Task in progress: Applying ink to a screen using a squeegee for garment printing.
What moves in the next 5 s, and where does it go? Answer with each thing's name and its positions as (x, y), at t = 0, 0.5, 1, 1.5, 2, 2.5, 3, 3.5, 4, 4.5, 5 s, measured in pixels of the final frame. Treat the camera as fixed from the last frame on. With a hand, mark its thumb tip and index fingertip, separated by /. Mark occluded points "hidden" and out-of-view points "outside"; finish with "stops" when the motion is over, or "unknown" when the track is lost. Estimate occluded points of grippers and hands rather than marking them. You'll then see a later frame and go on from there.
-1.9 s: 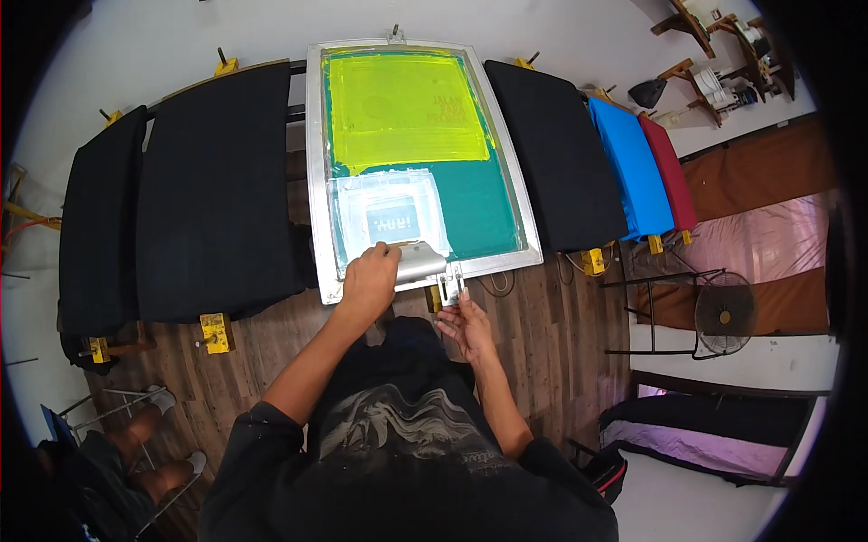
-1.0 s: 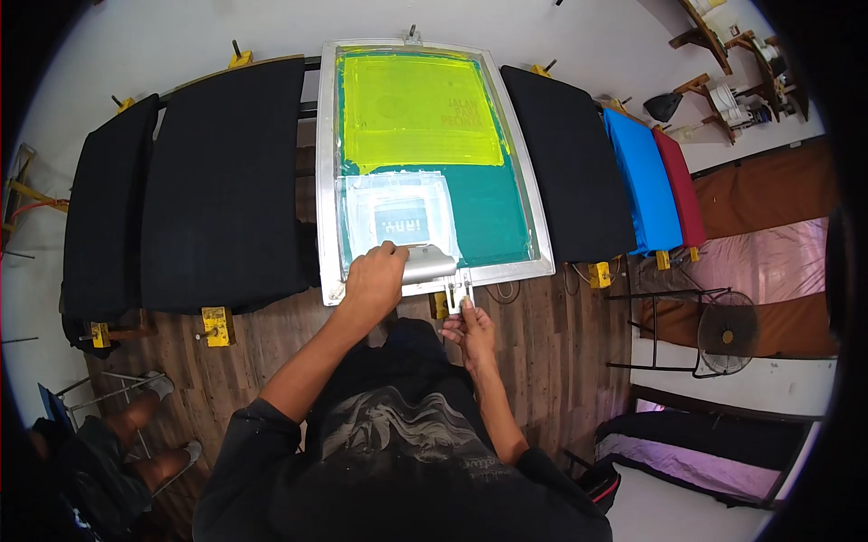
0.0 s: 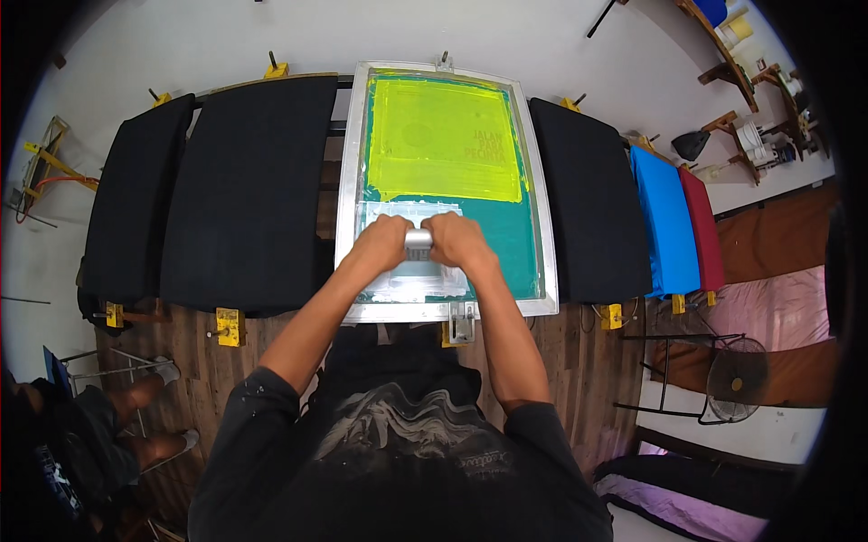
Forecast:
metal-handled squeegee: (418, 240) (420, 298) (420, 262) (415, 248) (407, 217) (418, 240) (415, 255) (418, 270) (416, 217) (420, 225) (426, 260)
left hand: (395, 248)/(407, 240) (399, 299)/(414, 281) (400, 259)/(413, 252) (394, 252)/(408, 243) (388, 224)/(399, 215) (393, 250)/(406, 240) (395, 272)/(396, 262) (402, 273)/(412, 257) (392, 228)/(406, 216) (394, 237)/(404, 226) (397, 270)/(407, 257)
right hand: (438, 249)/(430, 239) (440, 307)/(427, 285) (438, 262)/(428, 248) (434, 253)/(427, 242) (427, 229)/(424, 217) (437, 251)/(433, 241) (442, 272)/(439, 264) (440, 280)/(429, 258) (431, 229)/(422, 213) (440, 235)/(429, 222) (444, 269)/(434, 255)

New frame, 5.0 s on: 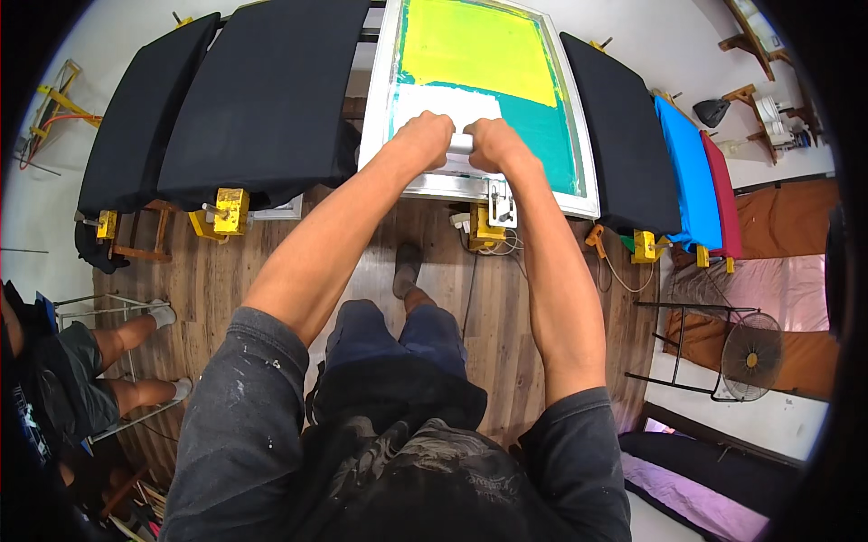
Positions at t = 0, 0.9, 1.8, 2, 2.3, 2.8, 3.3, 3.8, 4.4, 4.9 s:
aluminium screen-printing frame with green mesh: (477, 91) (477, 91) (478, 86) (478, 86) (476, 65) (344, 35) (280, 66) stops
metal-handled squeegee: (461, 145) (453, 193) (436, 213) (439, 213) (440, 206) (276, 174) (230, 204) (233, 198) (226, 189) (225, 190)
left hand: (429, 152)/(440, 141) (448, 243)/(437, 178) (349, 151)/(353, 171) (348, 150)/(354, 172) (337, 132)/(344, 148) (194, 113)/(210, 130) (159, 161)/(178, 171) (164, 153)/(181, 170) (163, 144)/(184, 157) (174, 154)/(187, 167)
right hand: (480, 155)/(469, 143) (498, 206)/(510, 163) (586, 186)/(574, 202) (592, 186)/(575, 204) (606, 180)/(584, 205) (501, 144)/(486, 184) (429, 138)/(426, 177) (424, 133)/(421, 173) (420, 123)/(417, 159) (400, 137)/(409, 160)

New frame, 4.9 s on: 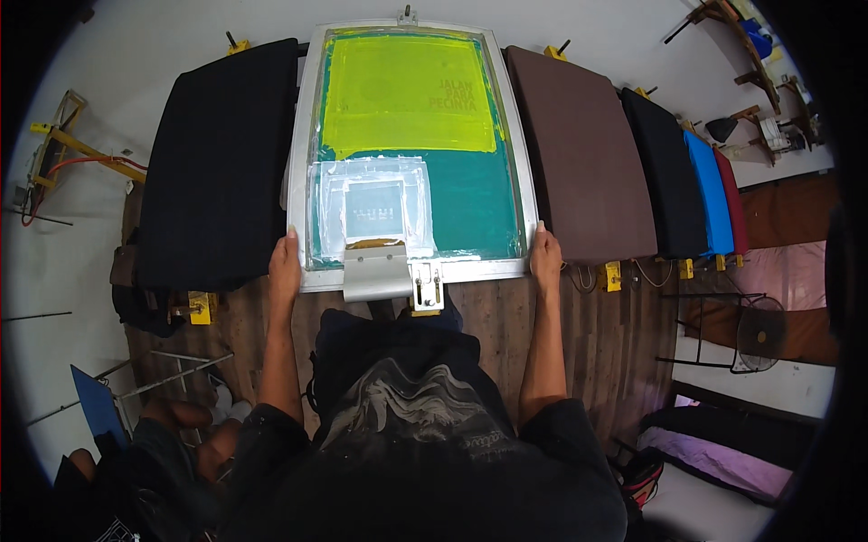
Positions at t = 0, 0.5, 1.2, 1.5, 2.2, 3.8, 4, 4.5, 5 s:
metal-handled squeegee: (376, 271) (374, 270) (356, 188) (353, 184) (392, 177) (383, 227) (391, 236) (367, 234) (377, 239)
left hand: (290, 231)/(297, 238) (356, 299)/(373, 255) (333, 201)/(344, 190) (326, 193)/(343, 178) (368, 188)/(377, 181) (381, 228)/(379, 213) (377, 243)/(392, 216) (339, 257)/(362, 218) (355, 250)/(370, 223)
right hand: (539, 224)/(536, 235) (397, 284)/(387, 252) (379, 199)/(369, 184) (374, 192)/(364, 177) (421, 185)/(402, 174) (409, 247)/(393, 210) (420, 258)/(402, 224) (378, 240)/(370, 220) (399, 246)/(387, 228)

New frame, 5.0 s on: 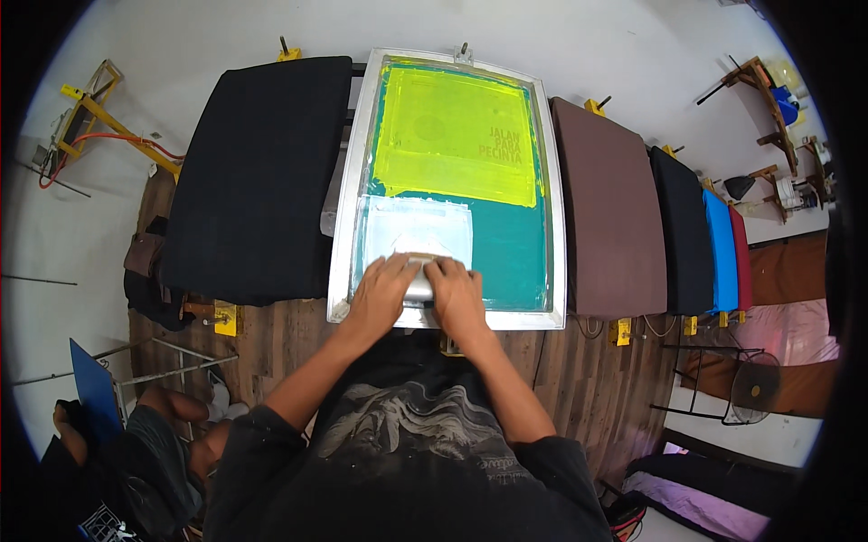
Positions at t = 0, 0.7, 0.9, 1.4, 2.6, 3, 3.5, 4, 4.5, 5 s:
metal-handled squeegee: (419, 279) (406, 298) (414, 264) (419, 280) (424, 303) (417, 264) (417, 254) (413, 301) (415, 299) (422, 247)
left hand: (397, 287)/(415, 263) (381, 311)/(407, 281) (389, 279)/(413, 248) (393, 284)/(414, 260) (398, 309)/(417, 287) (395, 270)/(412, 249) (396, 257)/(415, 239) (392, 305)/(411, 280) (394, 297)/(413, 277) (402, 245)/(420, 235)
right hand: (439, 288)/(430, 269) (427, 308)/(418, 284) (433, 273)/(427, 251) (437, 279)/(427, 269) (444, 318)/(429, 288) (436, 269)/(427, 250) (438, 257)/(428, 243) (432, 315)/(423, 285) (433, 306)/(426, 281) (441, 251)/(432, 234)

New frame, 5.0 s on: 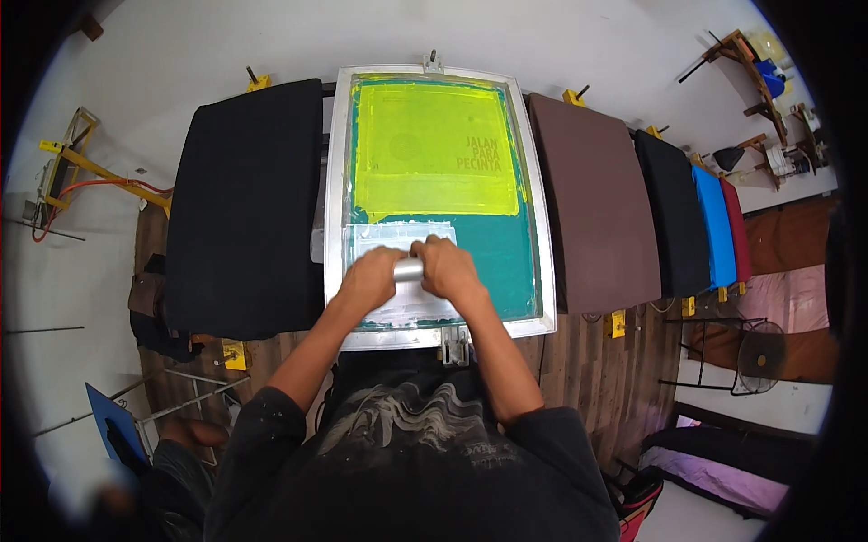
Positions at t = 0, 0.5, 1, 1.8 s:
metal-handled squeegee: (408, 270) (408, 298) (412, 313) (409, 327)
left hand: (388, 271)/(405, 258) (385, 306)/(401, 282) (392, 320)/(405, 302) (390, 334)/(402, 316)
right hand: (428, 271)/(417, 256) (429, 304)/(417, 283) (428, 319)/(420, 299) (428, 332)/(417, 314)

